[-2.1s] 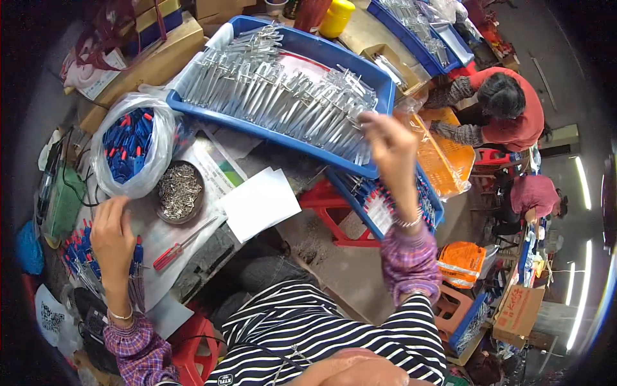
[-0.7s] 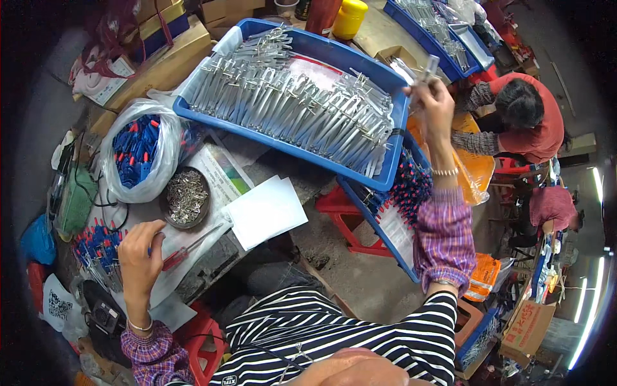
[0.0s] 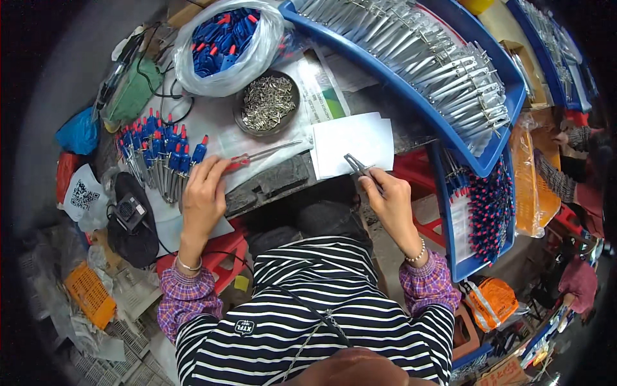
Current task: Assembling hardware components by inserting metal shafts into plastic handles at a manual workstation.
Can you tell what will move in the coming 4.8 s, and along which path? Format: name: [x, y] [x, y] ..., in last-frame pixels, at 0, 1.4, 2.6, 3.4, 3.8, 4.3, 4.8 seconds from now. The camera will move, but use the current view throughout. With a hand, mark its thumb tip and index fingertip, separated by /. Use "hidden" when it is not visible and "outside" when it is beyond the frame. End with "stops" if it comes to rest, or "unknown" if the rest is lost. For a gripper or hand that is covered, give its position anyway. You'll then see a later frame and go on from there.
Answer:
metal compass legs with cross pin: [362, 172] [357, 191] [322, 201] [337, 186] [338, 192] [335, 198] [341, 212]
blue plastic handle with red tip: hidden hidden [193, 68] [300, 181] [258, 154] [251, 167] [251, 167]
left hand: [220, 182]/[227, 163] [269, 162]/[273, 150] [182, 71]/[181, 55] [291, 198]/[312, 163] [260, 169]/[265, 139] [322, 230]/[341, 222] [326, 212]/[331, 206]
right hand: [365, 178]/[369, 176] [361, 193]/[343, 190] [318, 206]/[312, 207] [337, 186]/[324, 186] [341, 191]/[328, 188] [340, 203]/[326, 192] [342, 224]/[333, 227]

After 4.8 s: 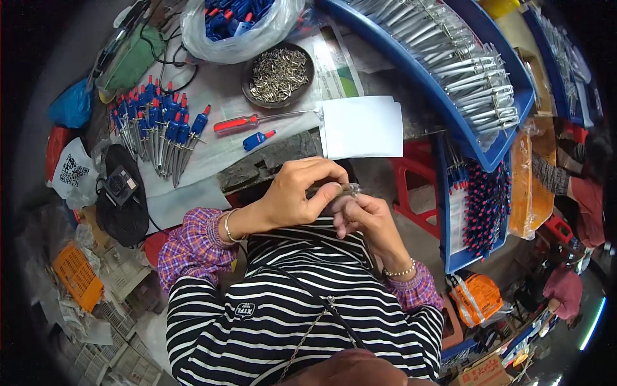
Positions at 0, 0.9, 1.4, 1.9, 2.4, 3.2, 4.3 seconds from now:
left hand: [333, 190]/[338, 184] [333, 190]/[339, 178] [333, 189]/[339, 178] [330, 200]/[332, 191] [327, 208]/[323, 201] [333, 195]/[334, 188] [330, 189]/[333, 181]
right hand: [347, 204]/[336, 207] [365, 185]/[365, 173] [355, 191]/[355, 175] [357, 185]/[361, 181] [355, 186]/[358, 183] [350, 193]/[353, 183] [360, 196]/[360, 190]

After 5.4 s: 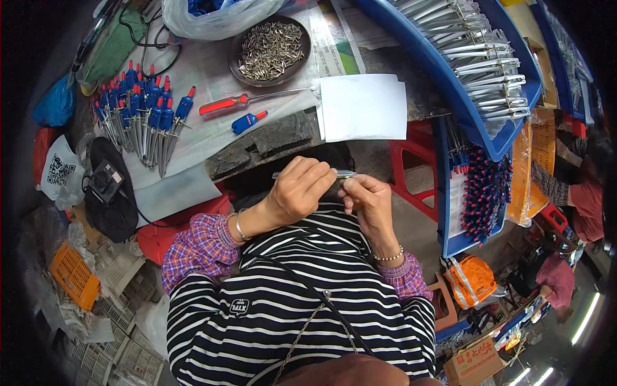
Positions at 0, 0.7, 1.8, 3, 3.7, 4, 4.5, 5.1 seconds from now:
metal compass legs with cross pin: [335, 174] [336, 177] [329, 188] [330, 190] [337, 178] [333, 186] [325, 188] [313, 192]
blue plastic handle with red tip: [246, 122] [246, 122] [246, 122] [246, 122] [247, 119] [248, 125] [250, 133] [287, 155]
left hand: [321, 185]/[332, 171] [321, 190]/[333, 175] [319, 210]/[333, 209] [320, 181]/[328, 165] [250, 125]/[257, 106] [241, 123]/[242, 112] [249, 139]/[256, 128] [275, 132]/[287, 139]
right hand: [347, 180]/[340, 185] [353, 183]/[344, 190] [339, 190]/[326, 174] [332, 198]/[320, 201] [335, 187]/[323, 181] [332, 193]/[321, 190] [326, 198]/[316, 198] [316, 204]/[306, 204]

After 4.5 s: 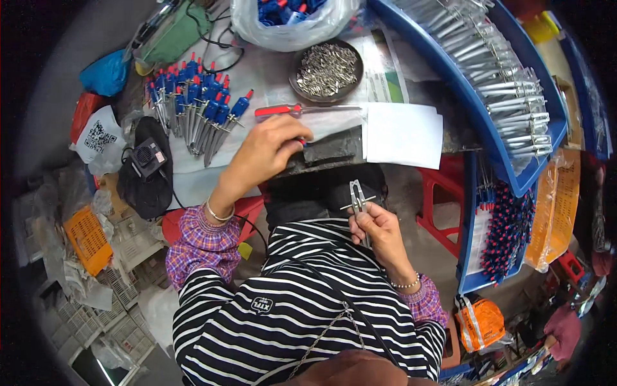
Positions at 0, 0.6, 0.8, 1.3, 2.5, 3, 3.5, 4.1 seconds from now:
metal compass legs with cross pin: [359, 205] [347, 206] [345, 210] [346, 212] [342, 222] [339, 226] stops
blue plastic handle with red tip: [299, 142] [330, 166] [336, 170] [334, 174] [331, 206] [328, 213] [327, 217] [327, 219]
left hand: [297, 147]/[305, 137] [323, 143]/[333, 151] [329, 147]/[339, 153] [325, 153]/[335, 156] [326, 214]/[337, 198] [324, 221]/[333, 206] [322, 226]/[330, 211] [323, 227]/[329, 213]
right hand: [358, 214]/[348, 212] [348, 217]/[339, 217] [346, 218]/[338, 220] [348, 222]/[335, 221] [344, 225]/[335, 232] [340, 231]/[333, 238] [340, 234]/[334, 242] [339, 235]/[338, 245]

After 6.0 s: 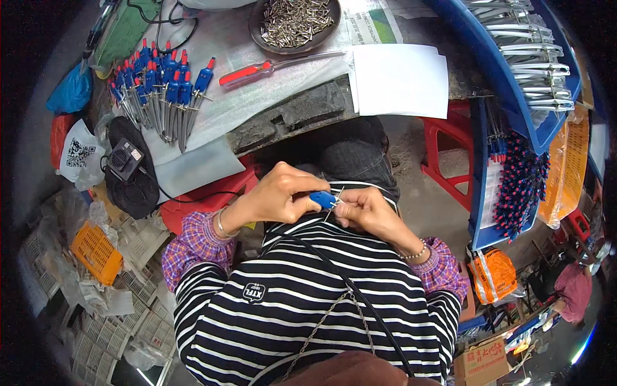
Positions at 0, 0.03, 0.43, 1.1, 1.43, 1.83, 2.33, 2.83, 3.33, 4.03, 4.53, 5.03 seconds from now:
metal compass legs with cross pin: [337, 202] [338, 201] [338, 196] [334, 197] [333, 196] [333, 195] [334, 199] [335, 197] [335, 194] [335, 196] [334, 194] [348, 181]
blue plastic handle with red tip: [323, 199] [324, 198] [322, 191] [318, 189] [316, 188] [318, 187] [319, 194] [319, 188] [318, 186] [320, 187] [318, 186] [333, 161]
left hand: [320, 206]/[326, 191] [322, 205]/[326, 189] [316, 200]/[322, 185] [310, 200]/[319, 182] [309, 195]/[320, 178] [312, 195]/[321, 177] [309, 201]/[322, 184] [307, 197]/[319, 181] [311, 196]/[318, 178] [309, 197]/[321, 180] [309, 196]/[320, 178] [290, 115]/[302, 91]
right hand: [334, 207]/[339, 220] [334, 206]/[339, 218] [335, 202]/[336, 214] [332, 204]/[335, 215] [333, 202]/[335, 214] [333, 202]/[336, 214] [331, 205]/[334, 217] [335, 203]/[337, 215] [333, 201]/[333, 212] [334, 202]/[337, 215] [332, 201]/[335, 213] [347, 185]/[343, 194]

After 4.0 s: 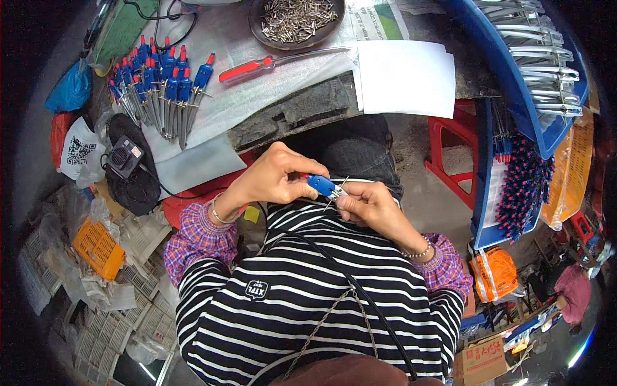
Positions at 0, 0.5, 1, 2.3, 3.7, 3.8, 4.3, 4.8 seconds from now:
metal compass legs with cross pin: [337, 194] [336, 192] [350, 179] [364, 172] [351, 166] [352, 166] [351, 170] [349, 171]
blue plastic handle with red tip: [322, 185] [321, 184] [336, 159] [350, 144] [341, 143] [342, 143] [336, 147] [334, 149]
left hand: [311, 195]/[323, 178] [311, 194]/[322, 176] [292, 113]/[304, 88] [281, 29]/[283, 22] [330, 147]/[335, 138] [330, 149]/[335, 140] [332, 151]/[336, 114] [330, 157]/[336, 137]
right hand: [337, 200]/[340, 213] [335, 199]/[338, 212] [349, 183]/[345, 192] [359, 177]/[350, 173] [349, 175]/[340, 173] [349, 175]/[341, 176] [351, 178]/[343, 168] [348, 180]/[344, 169]

